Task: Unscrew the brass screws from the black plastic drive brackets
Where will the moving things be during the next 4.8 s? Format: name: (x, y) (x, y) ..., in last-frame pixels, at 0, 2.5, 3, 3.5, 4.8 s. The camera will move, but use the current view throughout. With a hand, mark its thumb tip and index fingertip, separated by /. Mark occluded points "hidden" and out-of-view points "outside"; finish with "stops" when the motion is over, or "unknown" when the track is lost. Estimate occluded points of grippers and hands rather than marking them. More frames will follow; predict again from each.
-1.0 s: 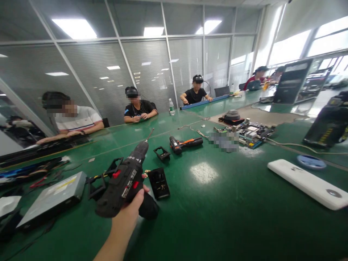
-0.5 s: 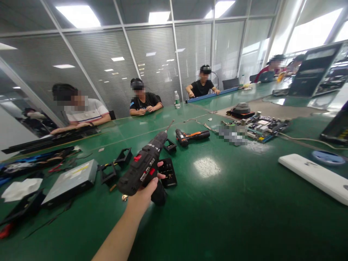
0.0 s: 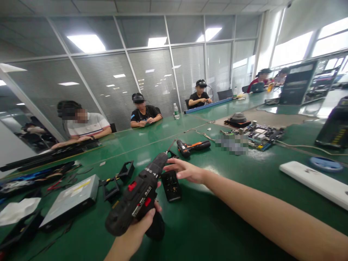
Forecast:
black and red cordless drill: (139, 196) (142, 197) (152, 195) (162, 193) hidden
black plastic drive bracket: (171, 186) (195, 149) (199, 146) (192, 145) (196, 144)
left hand: (156, 205)/(158, 199) (147, 194)/(163, 195) unknown
right hand: (174, 181)/(165, 167) (199, 146)/(194, 146) (205, 142)/(199, 141) (196, 141)/(190, 142) (198, 141)/(195, 140)

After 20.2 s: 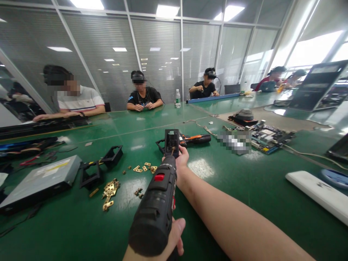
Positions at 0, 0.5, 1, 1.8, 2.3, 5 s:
black and red cordless drill: (158, 202) (157, 203) (157, 204) (155, 199) (159, 192) (163, 181)

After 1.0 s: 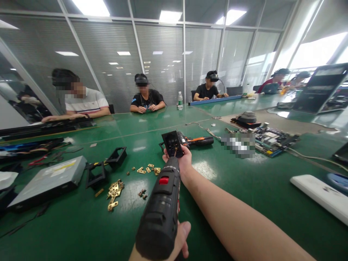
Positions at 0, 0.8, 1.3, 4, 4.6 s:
black and red cordless drill: (162, 204) (160, 200) (164, 193) (168, 182) (157, 181)
left hand: (185, 217)/(186, 224) (185, 216)/(181, 234) (191, 213)/(181, 208) (187, 202)/(178, 202) (178, 195)/(175, 197)

